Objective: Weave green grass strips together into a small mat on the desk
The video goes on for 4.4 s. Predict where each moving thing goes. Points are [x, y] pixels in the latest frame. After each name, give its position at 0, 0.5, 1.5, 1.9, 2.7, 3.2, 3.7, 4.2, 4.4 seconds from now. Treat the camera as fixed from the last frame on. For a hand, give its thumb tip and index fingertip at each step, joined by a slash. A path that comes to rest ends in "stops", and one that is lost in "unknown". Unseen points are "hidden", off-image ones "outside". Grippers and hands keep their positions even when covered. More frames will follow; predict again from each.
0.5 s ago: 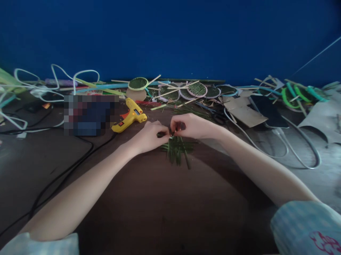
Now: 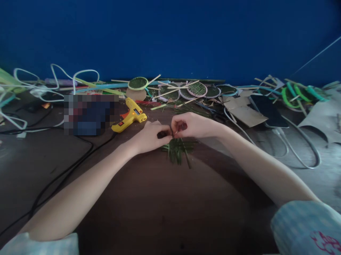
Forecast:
left hand: [170, 138]/[170, 140] [168, 139]/[172, 139] [172, 143]/[172, 140] [172, 143]/[174, 138] [177, 142]/[173, 141] [174, 137]/[174, 141] stops
right hand: [178, 137]/[176, 134] [174, 128]/[182, 129] [182, 140]/[188, 139] [182, 140]/[187, 139] [176, 133]/[183, 138] [180, 129]/[179, 126] [182, 131]/[180, 127] [181, 130]/[177, 128] [182, 127]/[176, 129]

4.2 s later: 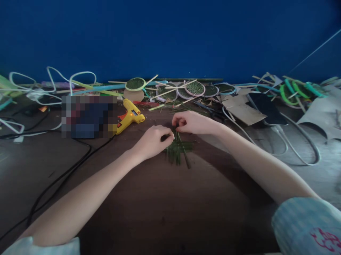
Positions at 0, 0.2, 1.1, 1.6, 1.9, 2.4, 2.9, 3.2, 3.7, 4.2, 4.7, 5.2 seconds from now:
left hand: [172, 137]/[173, 140] [172, 137]/[173, 141] [172, 137]/[172, 142] [172, 137]/[172, 142] [172, 137]/[172, 142] [172, 138]/[170, 142] [173, 142]/[175, 140] [172, 142]/[175, 140] [172, 142]/[173, 139] [175, 145]/[176, 142] stops
right hand: [180, 131]/[176, 128] [181, 127]/[174, 129] [181, 126]/[169, 124] [180, 130]/[166, 123] [178, 130]/[166, 124] [178, 139]/[167, 128] [175, 132]/[174, 127] [182, 135]/[181, 133] [183, 138]/[185, 135] [184, 140]/[182, 135] [185, 156]/[186, 139] [182, 153]/[184, 138]

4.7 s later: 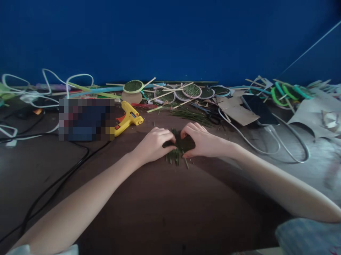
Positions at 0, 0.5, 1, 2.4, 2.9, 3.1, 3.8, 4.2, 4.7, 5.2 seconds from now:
left hand: [175, 148]/[173, 145] [176, 148]/[173, 145] [175, 146]/[173, 145] [174, 145]/[176, 140] [173, 145]/[177, 134] [173, 145]/[176, 134] [173, 145]/[177, 135] [173, 145]/[175, 137] stops
right hand: [184, 157]/[184, 140] [181, 154]/[183, 139] [185, 136]/[189, 138] [186, 134]/[180, 138] [188, 137]/[180, 138] [187, 138]/[178, 139] [186, 137]/[177, 138] [188, 136]/[177, 139] [189, 134]/[183, 133] [182, 139]/[179, 134]

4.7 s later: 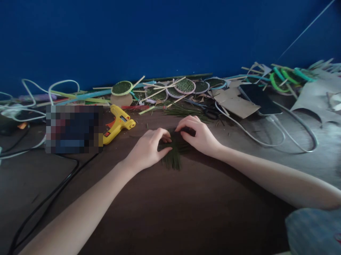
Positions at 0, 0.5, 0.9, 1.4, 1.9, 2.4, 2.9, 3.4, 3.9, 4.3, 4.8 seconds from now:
left hand: [169, 148]/[169, 139] [169, 148]/[169, 140] [169, 148]/[169, 140] [170, 148]/[171, 136] [171, 148]/[175, 142] [170, 148]/[172, 139] [170, 145]/[165, 139] [171, 145]/[166, 140] stops
right hand: [185, 134]/[178, 134] [178, 140]/[174, 135] [178, 140]/[176, 138] [184, 139]/[178, 140] [188, 136]/[182, 139] [181, 138]/[178, 137] [178, 142]/[178, 140] [177, 143]/[174, 139] [177, 143]/[175, 140] [177, 144]/[174, 140] [185, 138]/[181, 138]

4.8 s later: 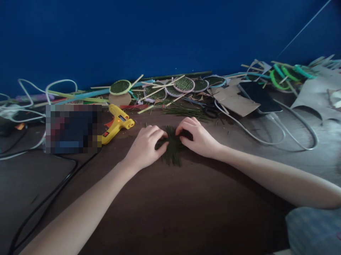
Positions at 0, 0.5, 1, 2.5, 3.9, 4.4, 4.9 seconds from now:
left hand: [165, 141]/[166, 140] [163, 146]/[172, 147] [158, 142]/[168, 145] [166, 142]/[162, 138] [167, 142]/[164, 138] [166, 142]/[163, 136] [166, 142]/[163, 135]
right hand: [185, 137]/[180, 138] [188, 134]/[182, 141] [185, 140]/[178, 149] [176, 139]/[177, 137] [176, 139]/[172, 139] [177, 139]/[174, 136] [177, 139]/[171, 133]

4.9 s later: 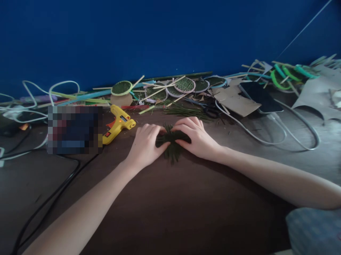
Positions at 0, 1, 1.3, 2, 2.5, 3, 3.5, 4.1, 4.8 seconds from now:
right hand: [178, 139]/[172, 133] [177, 141]/[167, 134] [176, 141]/[167, 137] [177, 141]/[171, 136] [178, 141]/[177, 135] [178, 141]/[175, 137] [178, 141]/[175, 136] [178, 141]/[178, 136] [183, 136]/[179, 137]

